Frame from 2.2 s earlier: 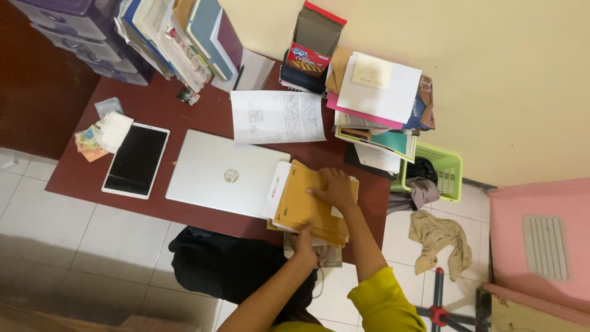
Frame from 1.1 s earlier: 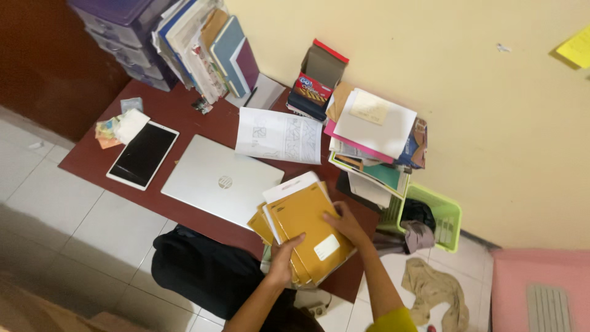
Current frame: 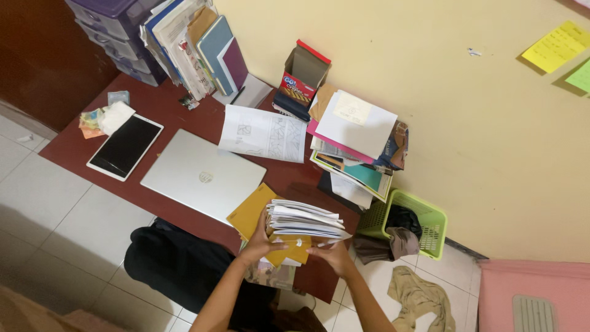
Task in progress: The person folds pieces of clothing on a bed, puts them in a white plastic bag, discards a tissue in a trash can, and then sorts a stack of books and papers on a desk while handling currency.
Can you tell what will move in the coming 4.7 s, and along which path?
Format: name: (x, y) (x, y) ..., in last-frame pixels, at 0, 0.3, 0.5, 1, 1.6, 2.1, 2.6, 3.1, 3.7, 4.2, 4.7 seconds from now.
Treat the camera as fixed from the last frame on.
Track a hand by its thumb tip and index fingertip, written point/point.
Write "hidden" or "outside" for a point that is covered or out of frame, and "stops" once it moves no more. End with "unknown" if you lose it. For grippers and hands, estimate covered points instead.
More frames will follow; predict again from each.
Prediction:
thick stack of yellow-brown notebooks: (304, 224) (317, 225) (345, 234) (342, 268) (323, 276) (323, 276) (323, 276) (323, 276) (332, 275) (357, 234) (353, 239)
thin stack of yellow-brown notebooks: (253, 212) (253, 212) (253, 212) (285, 231) (272, 226) (268, 222) (313, 211) (348, 259) (341, 258) (352, 249) (347, 252)
left hand: (285, 245)/(266, 205) (294, 240)/(279, 213) (312, 256)/(312, 222) (267, 232)/(281, 197) (273, 256)/(265, 251) (270, 240)/(264, 239) (287, 227)/(288, 241) (315, 241)/(309, 234) (327, 253)/(318, 246) (328, 253)/(324, 219) (325, 254)/(322, 223)
right hand: (309, 252)/(313, 235) (323, 239)/(328, 228) (357, 244)/(357, 234) (352, 269)/(351, 265) (319, 219)/(326, 204) (282, 214)/(295, 204) (336, 209)/(335, 205) (357, 273)/(358, 270) (342, 270)/(337, 269) (345, 263)/(349, 256) (340, 262)/(350, 250)

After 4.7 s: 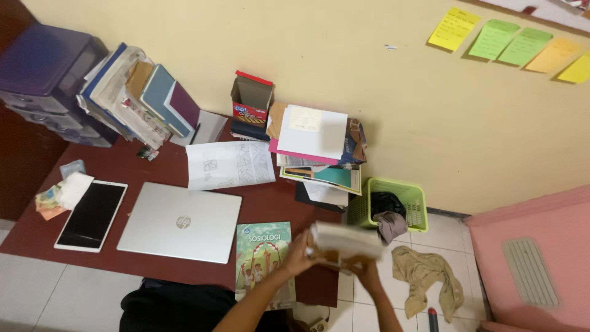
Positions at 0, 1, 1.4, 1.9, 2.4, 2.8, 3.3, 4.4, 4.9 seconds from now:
thick stack of yellow-brown notebooks: (345, 240) (302, 136) (300, 139) (304, 142) (301, 148) stops
thin stack of yellow-brown notebooks: (343, 253) (311, 124) (307, 127) (310, 124) (324, 132) (324, 132) hidden hidden hidden
green Sosiologi textbook: (264, 261) (264, 261) (264, 261) (264, 261) (270, 272) (288, 268) (312, 147) (310, 139) (310, 139)
white sheet with pencil drawings: (230, 164) (230, 164) (230, 164) (230, 164) (230, 164) (230, 164) (230, 164) (206, 152) (273, 138)
left hand: (324, 259)/(313, 230) (270, 159)/(285, 158) (267, 153)/(287, 152) (265, 191)/(266, 191) (258, 271)/(242, 266) (267, 265)/(261, 262) (287, 167)/(278, 155) (233, 172)/(229, 173) (298, 155)/(297, 151)
right hand: (340, 262)/(346, 248) (340, 136)/(335, 129) (333, 132)/(329, 129) (333, 130)/(343, 124) (301, 246)/(308, 237) (302, 250)/(300, 247) (382, 174)/(349, 166) (328, 122)/(336, 114) (310, 142)/(321, 121)

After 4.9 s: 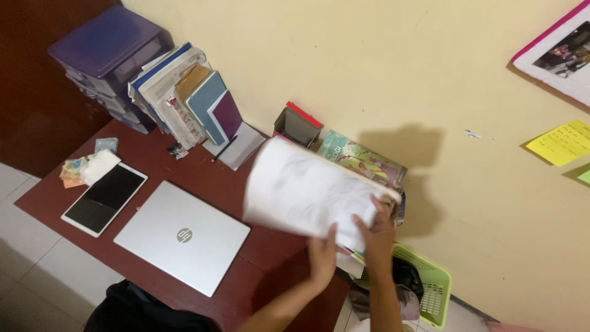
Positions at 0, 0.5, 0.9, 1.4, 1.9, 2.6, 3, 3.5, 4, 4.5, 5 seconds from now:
white sheet with pencil drawings: (313, 194) (363, 177) (355, 172) stops
white tablet with black screen: (105, 198) (105, 198) (105, 198) (92, 209) (106, 203) (124, 208) stops
bunch of banknotes: (73, 172) (73, 172) (73, 172) (73, 172) (73, 172) (101, 176) (114, 179) (110, 184) (233, 263) (263, 299) (254, 301)
small white paper slip: (100, 166) (100, 166) (100, 166) (100, 166) (100, 166) (114, 175) (113, 169) (92, 178) (224, 273) outside outside
blue banknote: (106, 145) (106, 145) (106, 145) (106, 145) (106, 145) (106, 145) (106, 145) (132, 173) hidden hidden hidden
yellow-green banknote: hidden hidden hidden hidden hidden hidden hidden hidden hidden (268, 300) (260, 319)
left hand: (335, 226)/(334, 219) (341, 215)/(334, 203) (275, 227)/(273, 216) (143, 224)/(112, 214) (136, 236)/(97, 207) (121, 181)/(93, 174) (130, 188)/(113, 177) (132, 191)/(122, 181) (246, 275)/(240, 253) (262, 301)/(260, 298) (258, 300)/(258, 304)
right hand: (353, 218)/(373, 197) (401, 205)/(415, 194) (394, 208)/(425, 203) (214, 201)/(217, 188) (152, 202)/(156, 186) (148, 177)/(149, 164) (137, 171)/(148, 148) (139, 183)/(142, 173) (256, 258)/(259, 262) (301, 295)/(305, 289) (266, 311)/(279, 279)

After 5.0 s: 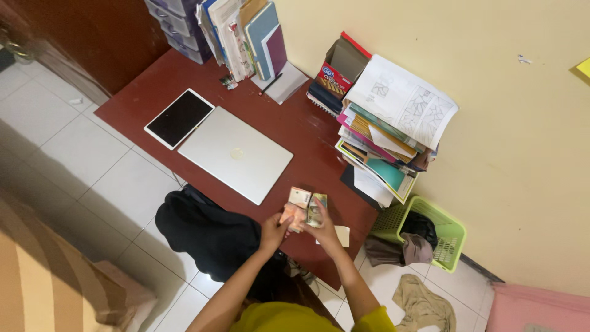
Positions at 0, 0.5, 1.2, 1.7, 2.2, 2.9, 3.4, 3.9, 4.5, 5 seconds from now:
bunch of banknotes: (296, 210) (296, 208) (301, 207) (294, 204) (273, 201) (284, 212) (293, 212) (279, 209) (298, 210) (293, 214)
blue banknote: hidden hidden hidden hidden (298, 214) (287, 215) (295, 212) (282, 207) hidden hidden
yellow-green banknote: (318, 208) (319, 203) (319, 203) (319, 203) (319, 203) (319, 203) (319, 203) (321, 202) (299, 203) hidden
left hand: (292, 218)/(291, 222) (292, 207)/(287, 200) (294, 209)/(297, 201) (288, 197)/(290, 199) (268, 194)/(268, 188) (284, 201)/(286, 206) (292, 214)/(294, 204) (275, 201)/(272, 200) (289, 206)/(282, 181) (287, 207)/(291, 210)
right hand: (303, 224)/(315, 199) (301, 211)/(306, 196) (309, 203)/(305, 209) (300, 211)/(305, 200) (298, 221)/(301, 213) (287, 219)/(286, 214) (298, 201)/(298, 193) (312, 201)/(316, 195) (299, 209)/(308, 196) (303, 212)/(299, 208)

